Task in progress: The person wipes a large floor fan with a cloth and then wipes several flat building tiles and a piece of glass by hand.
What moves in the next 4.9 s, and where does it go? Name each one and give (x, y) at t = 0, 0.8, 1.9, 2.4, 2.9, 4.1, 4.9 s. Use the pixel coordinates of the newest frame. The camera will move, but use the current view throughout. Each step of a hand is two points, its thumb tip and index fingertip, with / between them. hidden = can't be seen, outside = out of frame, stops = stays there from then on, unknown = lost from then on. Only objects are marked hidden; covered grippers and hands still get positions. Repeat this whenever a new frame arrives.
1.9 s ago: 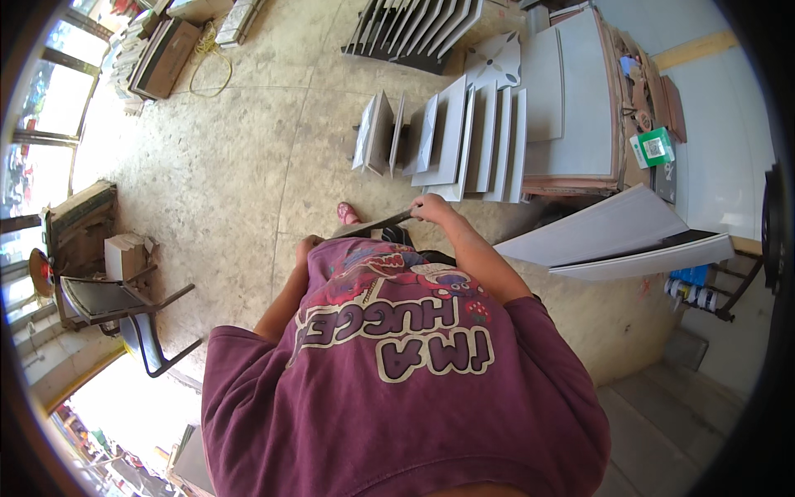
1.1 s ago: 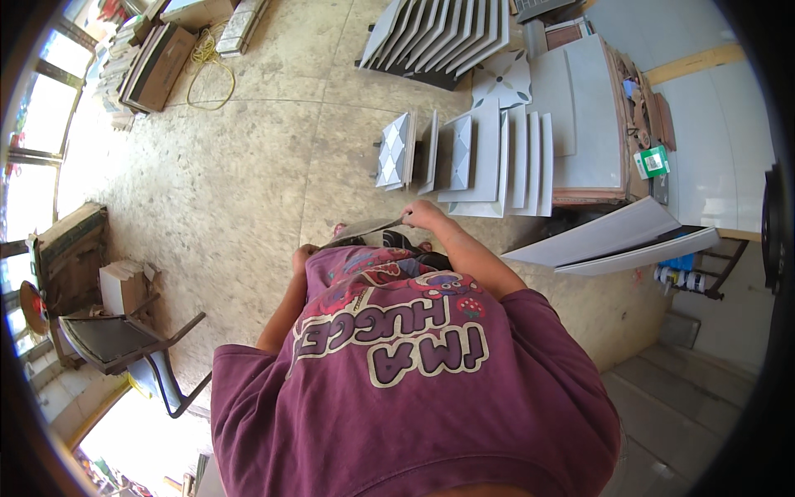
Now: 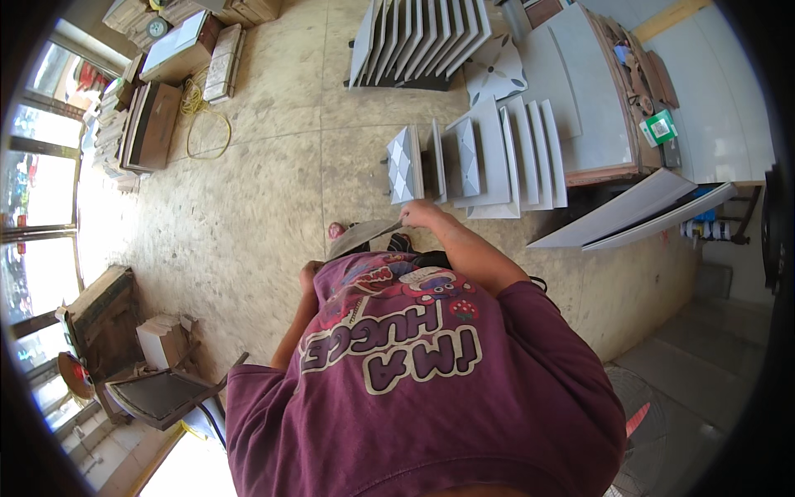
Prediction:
grey-green cleaning cloth: (360, 235) (313, 195) (339, 131) (340, 86) (341, 62) outside outside
left hand: (325, 265)/(322, 264) (277, 222)/(276, 223) (298, 138)/(298, 141) (300, 92)/(301, 93) (299, 64)/(301, 66) outside outside
right hand: (406, 224)/(401, 221) (350, 192)/(350, 189) (381, 126)/(380, 127) (379, 85)/(379, 87) (375, 58)/(377, 61) outside outside

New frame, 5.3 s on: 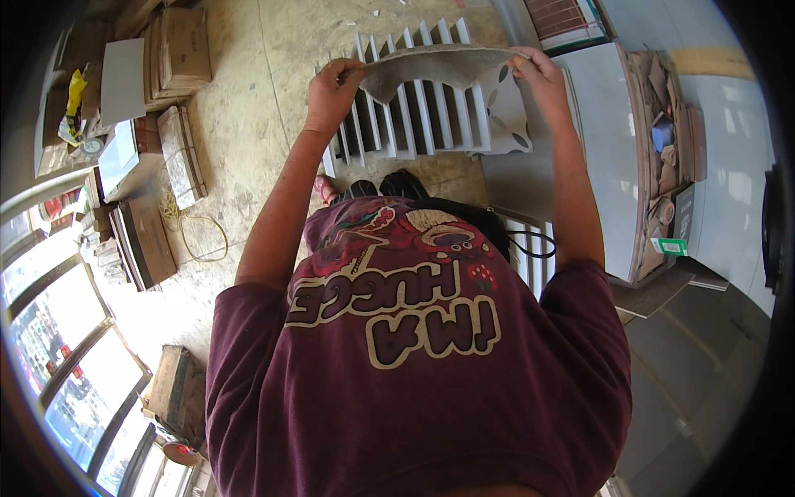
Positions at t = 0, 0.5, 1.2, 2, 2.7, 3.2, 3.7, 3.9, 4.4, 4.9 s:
grey-green cleaning cloth: (435, 66) (424, 159) (381, 46) (361, 164) (329, 101) (325, 176) (285, 174) (287, 188) (273, 170) (259, 181)
left hand: (359, 74)/(359, 68) (370, 183)/(369, 180) (310, 74)/(311, 70) (307, 164)/(308, 161) (291, 144)/(293, 143) (319, 177)/(315, 166) (289, 187)/(285, 178) (286, 190)/(283, 184) (273, 183)/(270, 175) (264, 189)/(263, 180)
right hand: (519, 57)/(511, 50) (488, 162)/(483, 159) (457, 51)/(454, 44) (407, 132)/(403, 131) (382, 108)/(383, 105) (319, 161)/(317, 160) (394, 190)/(391, 192) (392, 174)/(374, 190) unknown

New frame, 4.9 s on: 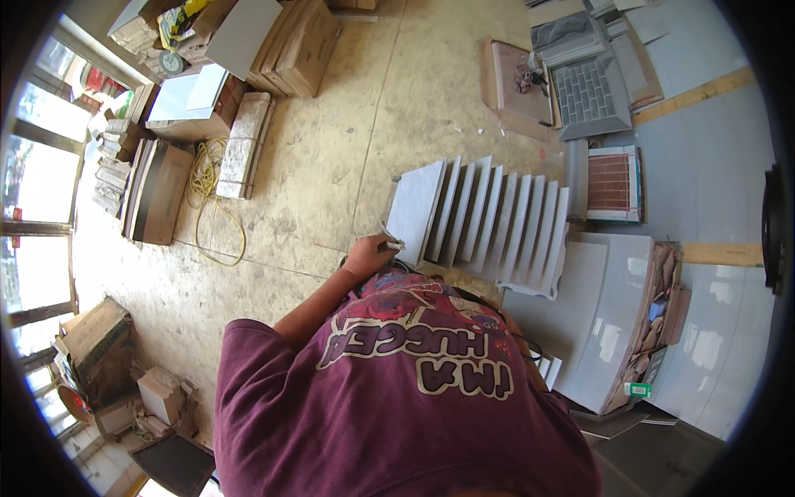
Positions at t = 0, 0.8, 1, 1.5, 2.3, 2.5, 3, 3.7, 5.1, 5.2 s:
grey-green cleaning cloth: (391, 242) (380, 273) (375, 271) (367, 255) (285, 218) (293, 208) (316, 138) (335, 87) outside outside
left hand: (396, 253)/(393, 243) (379, 280)/(374, 268) (372, 282)/(368, 270) (352, 262)/(348, 251) (286, 222)/(284, 214) (289, 215)/(289, 206) (314, 145)/(313, 140) (328, 90)/(328, 86) outside outside

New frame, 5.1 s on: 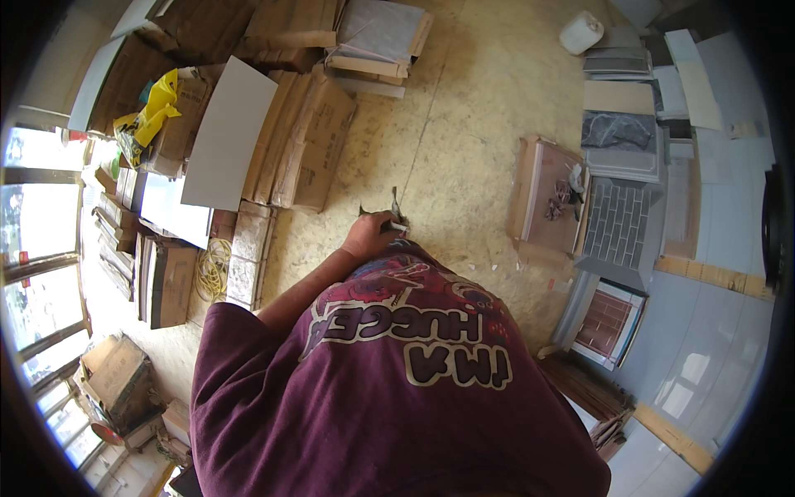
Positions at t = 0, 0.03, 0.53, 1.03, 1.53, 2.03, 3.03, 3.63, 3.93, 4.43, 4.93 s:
grey-green cleaning cloth: (396, 219) (399, 219) (389, 210) (370, 146) (338, 120) (338, 86) (342, 61) (312, 84) (290, 105) (221, 159) (265, 139)
left hand: (395, 235)/(396, 224) (397, 232)/(398, 222) (383, 213)/(381, 203) (369, 155)/(369, 144) (343, 123)/(345, 114) (345, 83)/(335, 80) (342, 93)/(336, 95) (318, 119)/(314, 122) (293, 149)/(291, 150) (233, 203)/(231, 203) (292, 163)/(291, 164)
right hand: (476, 297)/(465, 288) (477, 294)/(466, 286) (477, 252)/(466, 253) (390, 138)/(386, 124) (342, 116)/(342, 112) (348, 84)/(342, 83) (353, 26)/(349, 28) (320, 45)/(318, 47) (287, 68)/(285, 71) (222, 117)/(220, 119) (271, 101)/(270, 102)

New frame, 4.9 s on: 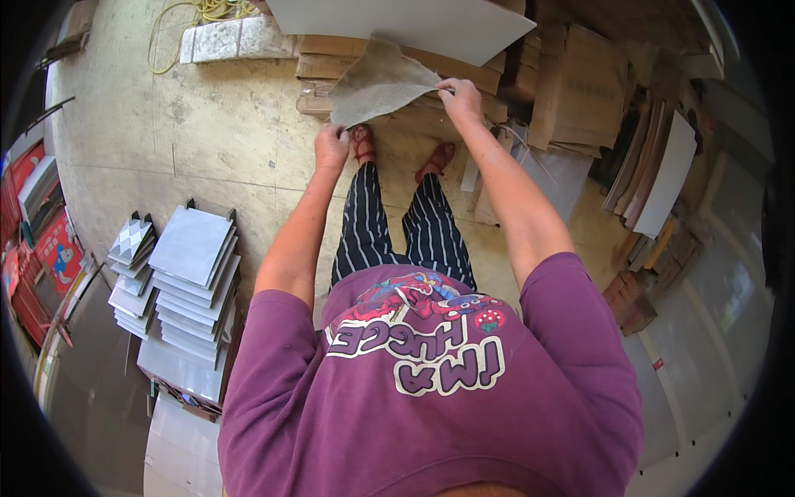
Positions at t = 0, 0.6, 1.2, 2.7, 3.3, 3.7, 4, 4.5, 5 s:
grey-green cleaning cloth: (379, 84) (505, 143) (340, 77) (388, 99) outside (408, 63) (458, 151) (524, 143) (595, 91)
left hand: (345, 131)/(344, 127) (468, 157)/(466, 155) (289, 123)/(289, 119) (327, 109)/(328, 104) (255, 2)/outside (355, 85)/(355, 82) (399, 171)/(399, 168) (487, 124)/(486, 119) (557, 100)/(561, 92)
right hand: (442, 92)/(441, 88) (555, 145)/(554, 140) (389, 69)/(388, 64) (453, 101)/(452, 95) (414, 9)/(413, 5) (474, 91)/(474, 87) (496, 158)/(496, 153) (573, 139)/(572, 135) (619, 135)/(620, 133)

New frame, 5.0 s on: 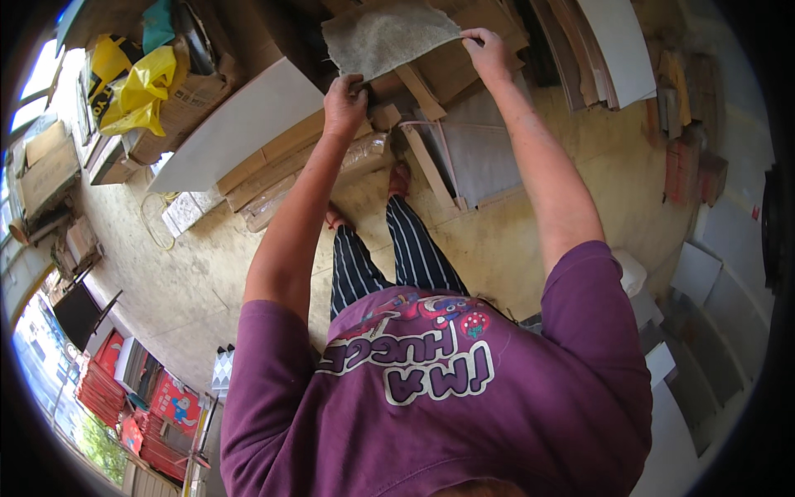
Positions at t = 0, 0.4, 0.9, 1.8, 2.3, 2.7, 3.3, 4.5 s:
grey-green cleaning cloth: (388, 37) (439, 149) (451, 182) (435, 92) (482, 198) (479, 48) (492, 90) (348, 159)
left hand: (362, 88)/(359, 77) (413, 197)/(416, 194) (409, 174)/(410, 172) (418, 138)/(419, 137) (447, 194)/(449, 194) (418, 57)/(418, 50) (463, 105)/(465, 104) (309, 203)/(308, 201)
right hand: (467, 41)/(467, 37) (496, 177)/(495, 175) (501, 159)/(499, 156) (508, 113)/(507, 110) (527, 188)/(527, 185) (542, 49)/(541, 42) (542, 130)/(543, 128) (404, 166)/(404, 161)

